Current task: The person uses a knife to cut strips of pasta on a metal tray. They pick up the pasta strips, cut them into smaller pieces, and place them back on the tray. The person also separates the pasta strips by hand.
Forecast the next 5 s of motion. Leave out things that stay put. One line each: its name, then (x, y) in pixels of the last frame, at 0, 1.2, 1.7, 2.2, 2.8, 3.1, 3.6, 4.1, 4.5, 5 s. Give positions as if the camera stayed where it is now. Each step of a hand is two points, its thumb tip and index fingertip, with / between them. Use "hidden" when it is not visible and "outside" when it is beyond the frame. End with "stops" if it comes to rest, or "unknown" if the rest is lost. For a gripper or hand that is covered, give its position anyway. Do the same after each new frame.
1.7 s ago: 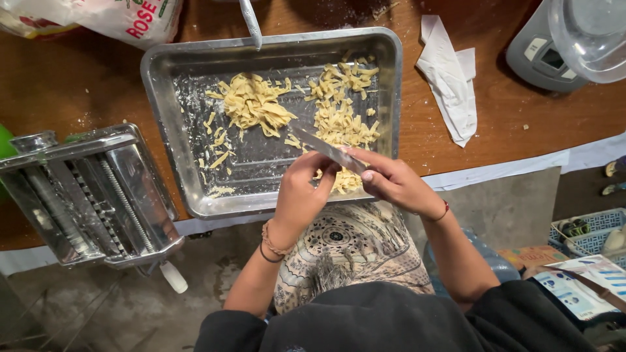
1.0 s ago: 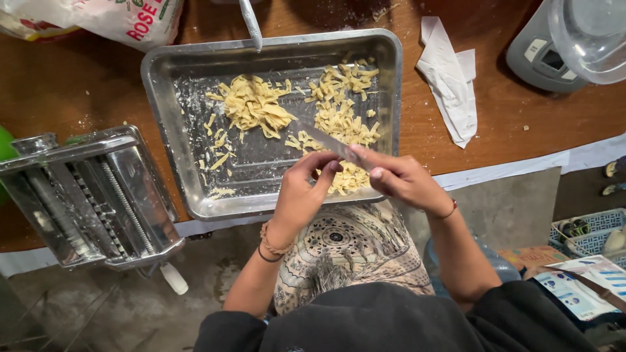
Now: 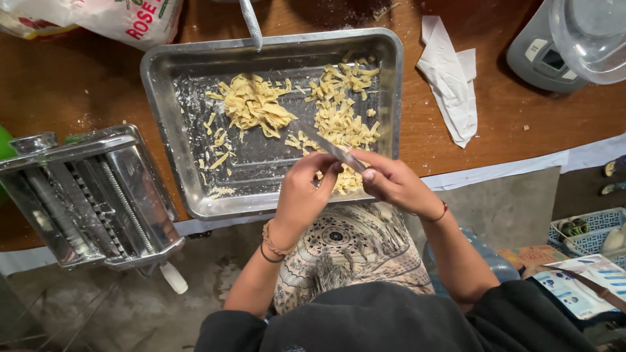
steel kitchen knife: (350, 161) (358, 158) (366, 161) (359, 167) (362, 164) (351, 170) (355, 161) (347, 169) (355, 163) (349, 175)
left hand: (341, 166)/(344, 167) (350, 170)/(346, 156) (335, 162)/(336, 148) (356, 170)/(357, 153) (354, 162)/(355, 161) (351, 166)/(352, 154) (349, 164)/(351, 163) (339, 162)/(350, 152) (342, 162)/(347, 161) (338, 166)/(344, 160)
right hand: (363, 174)/(345, 153) (375, 172)/(355, 151) (386, 176)/(363, 155) (381, 186)/(360, 165) (380, 183)/(368, 139) (369, 182)/(353, 153) (372, 177)/(355, 155) (365, 183)/(351, 145) (370, 177)/(349, 153) (364, 187)/(350, 147)

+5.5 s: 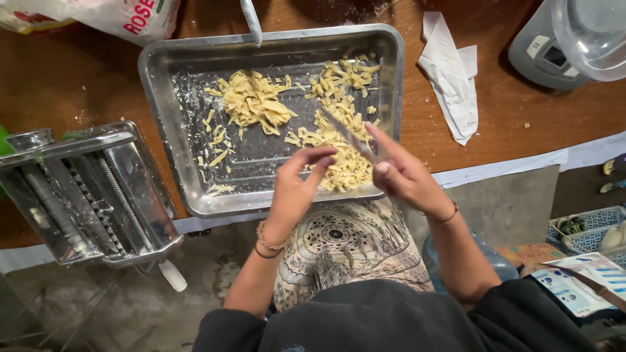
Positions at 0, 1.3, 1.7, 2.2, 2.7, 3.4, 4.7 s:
steel kitchen knife: (366, 152) (449, 88) (447, 95) stops
left hand: (333, 161)/(338, 154) (338, 137)/(331, 112) (334, 133)/(337, 121) (319, 149)/(324, 137) (319, 151)/(324, 139) (357, 131)/(357, 112) (345, 126)/(351, 113)
right hand: (378, 166)/(367, 126) (438, 111)/(457, 88) (357, 88)/(350, 69) (365, 92)/(363, 101) (365, 64)/(374, 63) (357, 121)/(356, 116) (385, 108)/(388, 111)

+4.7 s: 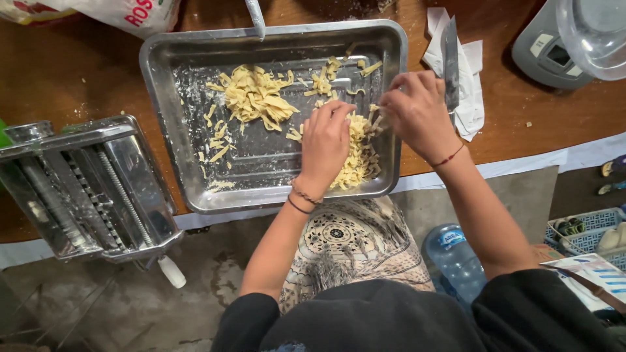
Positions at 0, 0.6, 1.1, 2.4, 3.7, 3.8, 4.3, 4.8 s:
left hand: (347, 122)/(354, 108) (350, 124)/(354, 112) (352, 124)/(358, 113) (362, 121)/(363, 115) (361, 131)/(366, 129) (358, 131)/(365, 129) (360, 133)/(367, 133) (357, 134)/(362, 143)
right hand: (388, 103)/(390, 107) (379, 110)/(385, 114) (380, 110)/(384, 115) (370, 125)/(371, 120) (372, 124)/(370, 120) (372, 124)/(370, 120) (371, 124)/(372, 113) (373, 113)/(371, 103)

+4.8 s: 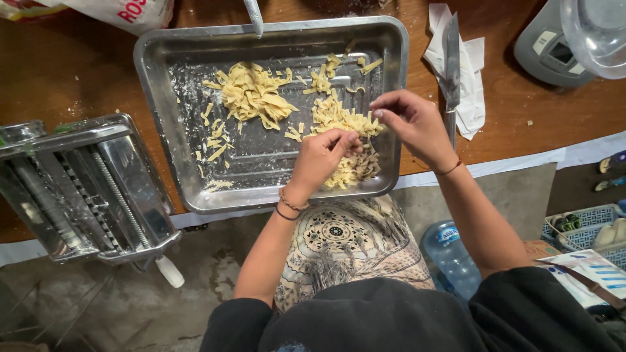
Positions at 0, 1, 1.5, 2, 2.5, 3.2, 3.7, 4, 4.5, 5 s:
bunch of short cut pasta pieces: (349, 145) (349, 145) (349, 145) (349, 145) (349, 145) (349, 145) (349, 145) (349, 145) (331, 139) (328, 145)
left hand: (357, 134)/(362, 143) (342, 147)/(336, 168) (368, 139)/(367, 131) (367, 148)/(364, 147) (353, 140)/(347, 130) (354, 137)/(351, 135) (323, 135)/(326, 127) (299, 131)/(298, 115) (313, 159)/(292, 134) (330, 152)/(311, 132)
right hand: (374, 113)/(372, 102) (377, 125)/(380, 121) (369, 131)/(369, 127) (364, 132)/(364, 113) (343, 135)/(346, 106) (348, 134)/(351, 107) (357, 103)/(355, 97) (331, 91)/(328, 61) (352, 123)/(346, 103) (336, 138)/(327, 129)

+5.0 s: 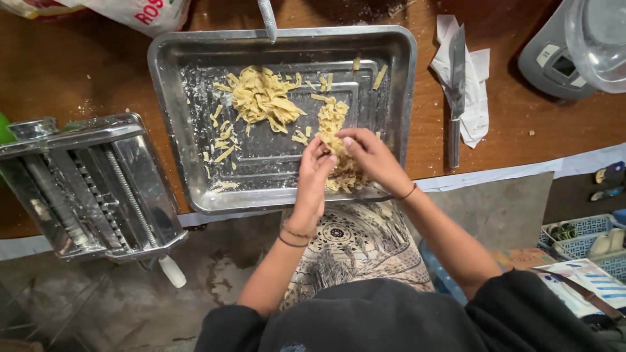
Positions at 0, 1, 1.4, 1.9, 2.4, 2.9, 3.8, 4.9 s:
bunch of short cut pasta pieces: (339, 152) (369, 135) (372, 112) (361, 104) (365, 135) stops
left hand: (337, 158)/(318, 137) (338, 128)/(346, 122) (343, 105)/(348, 88) (346, 104)/(333, 88) (355, 102)/(357, 88) (340, 123)/(344, 103) (336, 133)/(325, 100) (343, 137)/(345, 121)
right hand: (343, 144)/(335, 135) (376, 117)/(359, 103) (378, 92)/(365, 73) (372, 87)/(375, 52) (376, 79)/(371, 51) (401, 72)/(400, 54) (383, 120)/(384, 118) (391, 96)/(398, 95)

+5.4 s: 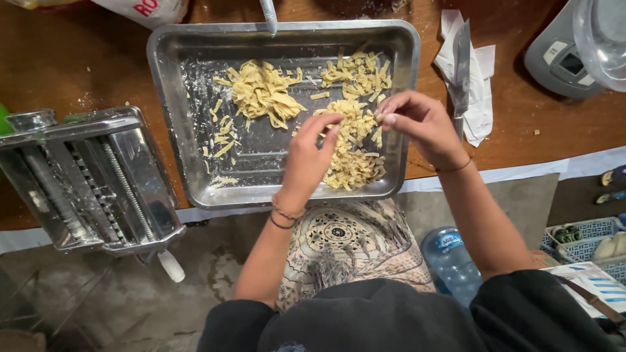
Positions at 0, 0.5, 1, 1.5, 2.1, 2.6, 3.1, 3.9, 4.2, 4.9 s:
bunch of short cut pasta pieces: (353, 135) (353, 135) (353, 135) (353, 135) (353, 135) (355, 152) (347, 172) (361, 163) (357, 164) (355, 164)
left hand: (338, 129)/(343, 119) (371, 129)/(374, 125) (372, 126)/(371, 119) (363, 136)/(359, 125) (334, 155)/(325, 129) (354, 179)/(356, 153) (350, 184)/(344, 151) (307, 163)/(309, 144) (304, 163)/(306, 145) (330, 138)/(348, 132)
right hand: (384, 118)/(386, 112) (377, 130)/(378, 124) (378, 122)/(373, 122) (371, 127)/(371, 119) (334, 103)/(318, 84) (374, 133)/(365, 125) (364, 176)/(352, 153) (353, 184)/(334, 181) (339, 192)/(340, 177) (363, 147)/(352, 137)

